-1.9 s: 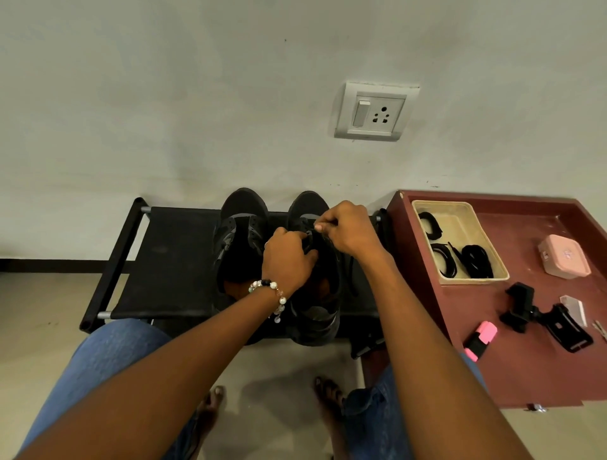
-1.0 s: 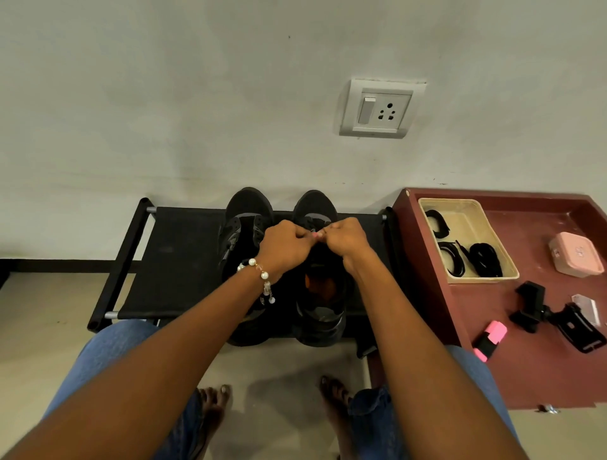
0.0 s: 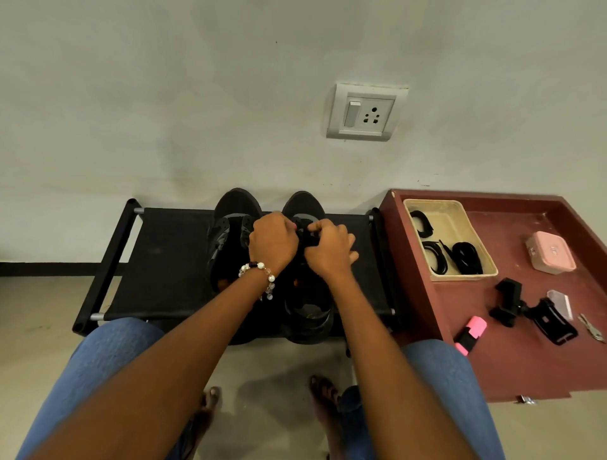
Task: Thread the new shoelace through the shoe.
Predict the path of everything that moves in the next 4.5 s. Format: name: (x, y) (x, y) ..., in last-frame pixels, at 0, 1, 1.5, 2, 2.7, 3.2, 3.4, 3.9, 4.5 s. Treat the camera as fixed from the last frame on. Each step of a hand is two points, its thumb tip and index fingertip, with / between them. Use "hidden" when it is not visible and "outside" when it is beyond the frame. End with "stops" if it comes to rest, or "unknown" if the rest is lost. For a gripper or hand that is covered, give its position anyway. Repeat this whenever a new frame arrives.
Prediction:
black shoelace: (303, 230) (304, 234) (292, 205) (299, 231) (296, 229) (298, 230) (292, 218) (289, 185) (315, 199)
left hand: (288, 222)/(289, 231) (297, 231)/(288, 237) (296, 154)/(287, 167) (291, 226)/(285, 234) (290, 215)/(279, 222) (289, 219)/(287, 237) (291, 198)/(293, 201) (283, 154)/(296, 148) (284, 189)/(287, 168)
right hand: (312, 252)/(308, 231) (316, 254)/(341, 252) (315, 255)/(342, 251) (312, 254)/(337, 246) (313, 255)/(335, 247) (313, 254)/(335, 246) (313, 254)/(336, 246) (286, 200)/(291, 194) (338, 195)/(332, 205)

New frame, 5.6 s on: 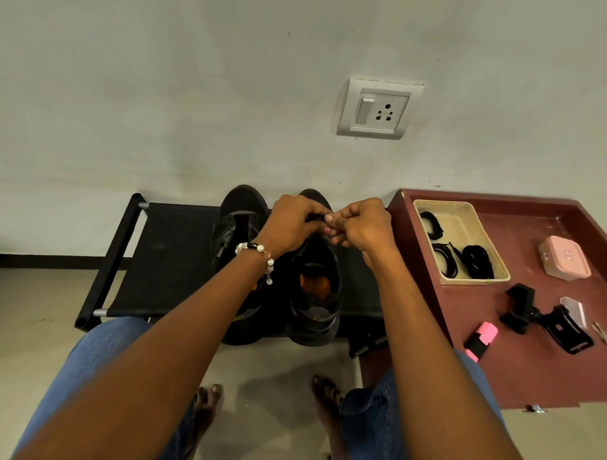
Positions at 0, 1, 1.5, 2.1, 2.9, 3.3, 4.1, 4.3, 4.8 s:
black shoelace: (322, 220) (329, 240) (331, 239) (340, 225) (332, 236) (360, 188) (340, 231) (343, 235) (361, 238)
left hand: (325, 228)/(333, 215) (319, 231)/(318, 239) (323, 241)/(322, 236) (329, 245)/(317, 234) (314, 253)/(298, 251) (313, 254)/(297, 248) (304, 250)/(292, 240) (306, 249)/(293, 242) (317, 251)/(300, 229)
right hand: (326, 216)/(331, 224) (331, 248)/(331, 247) (333, 232)/(331, 242) (358, 203)/(355, 220) (339, 235)/(343, 244) (390, 147)/(386, 150) (342, 220)/(340, 236) (343, 223)/(340, 236) (356, 214)/(355, 217)

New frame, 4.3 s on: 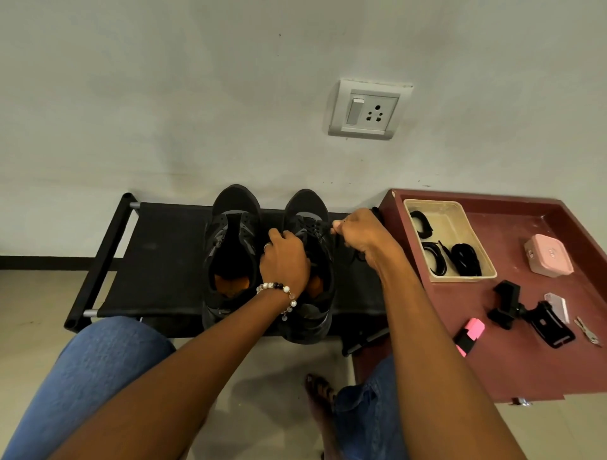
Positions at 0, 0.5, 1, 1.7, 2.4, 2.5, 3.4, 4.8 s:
black shoelace: (335, 233) (352, 237) (324, 235) (305, 240) stops
left hand: (298, 248)/(285, 241) (309, 249)/(292, 228) (310, 248)/(303, 237) (301, 239)/(299, 232) (302, 242)/(299, 231) (302, 242)/(299, 231) (300, 240)/(297, 230) (308, 245)/(303, 235)
right hand: (334, 222)/(332, 235) (347, 213)/(347, 215) (331, 221)/(325, 221) (305, 242)/(303, 244) (310, 240)/(308, 249) (309, 242)/(309, 253) (313, 241)/(311, 251) (307, 242)/(306, 243)

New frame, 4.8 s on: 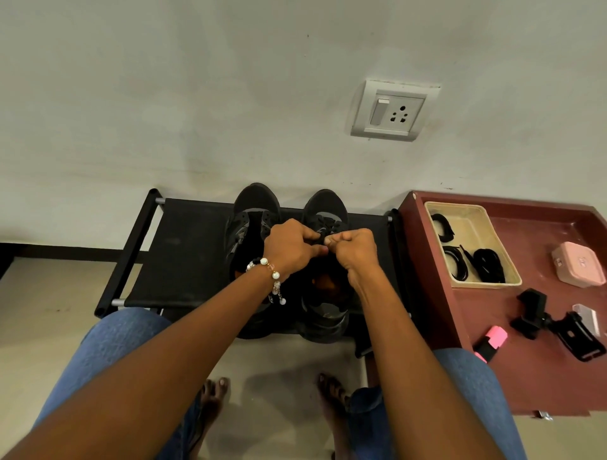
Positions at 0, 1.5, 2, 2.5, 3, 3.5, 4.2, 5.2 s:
black shoelace: (324, 241) (320, 236) (306, 195) (320, 238) (314, 229) (313, 231) (315, 229) (319, 179)
left hand: (327, 244)/(322, 235) (311, 229)/(310, 231) (297, 161)/(306, 170) (318, 239)/(313, 240) (309, 211)/(310, 226) (311, 214)/(288, 229) (308, 219)/(298, 235) (285, 177)/(283, 164)
right hand: (325, 242)/(324, 243) (333, 254)/(357, 250) (333, 258)/(357, 253) (328, 249)/(348, 239) (334, 259)/(351, 242) (335, 259)/(349, 241) (335, 259)/(348, 242) (373, 189)/(365, 198)

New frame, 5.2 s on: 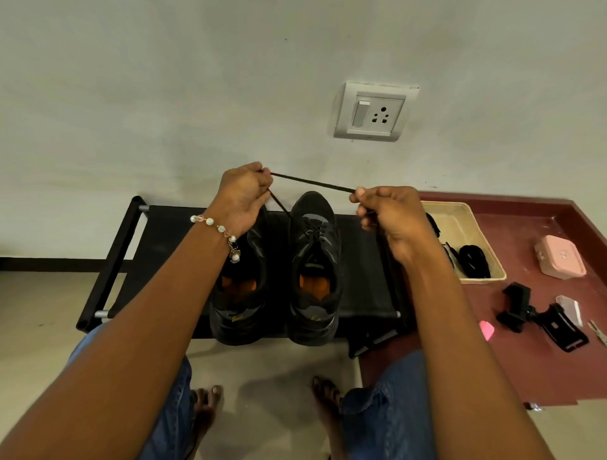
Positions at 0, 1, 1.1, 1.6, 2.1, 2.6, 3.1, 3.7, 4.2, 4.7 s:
black shoelace: (303, 181) (320, 222) (323, 226) (325, 243) (329, 243) (329, 244) (328, 243) (373, 203) (335, 247) (387, 205)
left hand: (269, 180)/(267, 167) (323, 232)/(331, 215) (322, 226)/(326, 218) (317, 236)/(313, 239) (323, 240)/(318, 243) (323, 240)/(328, 248) (322, 242)/(326, 241) (312, 259)/(300, 233) (311, 255)/(294, 227) (309, 255)/(287, 224)
right hand: (357, 190)/(350, 199) (329, 223)/(330, 227) (327, 223)/(329, 229) (324, 261)/(328, 252) (330, 256)/(328, 253) (335, 250)/(330, 252) (328, 239)/(332, 245) (414, 166)/(402, 167) (337, 249)/(340, 251) (391, 165)/(393, 178)

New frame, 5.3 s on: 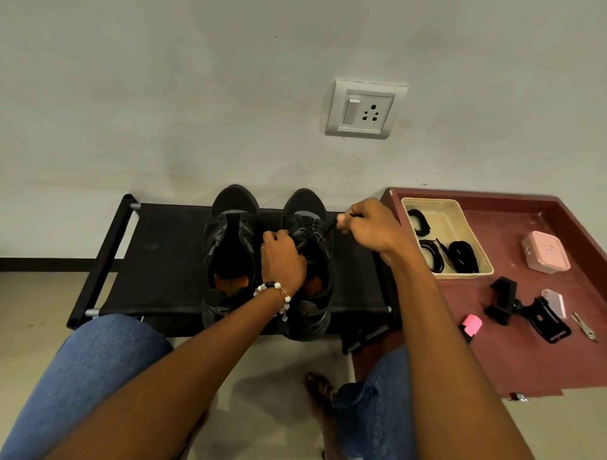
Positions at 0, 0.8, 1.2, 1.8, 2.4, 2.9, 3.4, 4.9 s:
black shoelace: (338, 224) (354, 222) (317, 234) (303, 245) (300, 244) (296, 240) (294, 236) (293, 200)
left hand: (296, 251)/(285, 234) (305, 248)/(296, 235) (302, 244)/(299, 232) (296, 241)/(294, 233) (295, 239)/(295, 236) (288, 225)/(287, 242) (286, 228)/(279, 229) (307, 106)/(320, 132)
right hand: (338, 216)/(340, 232) (359, 221)/(360, 218) (317, 236)/(315, 231) (311, 244)/(312, 255) (307, 246)/(301, 250) (308, 259)/(305, 243) (315, 268)/(335, 264) (308, 274)/(338, 244)

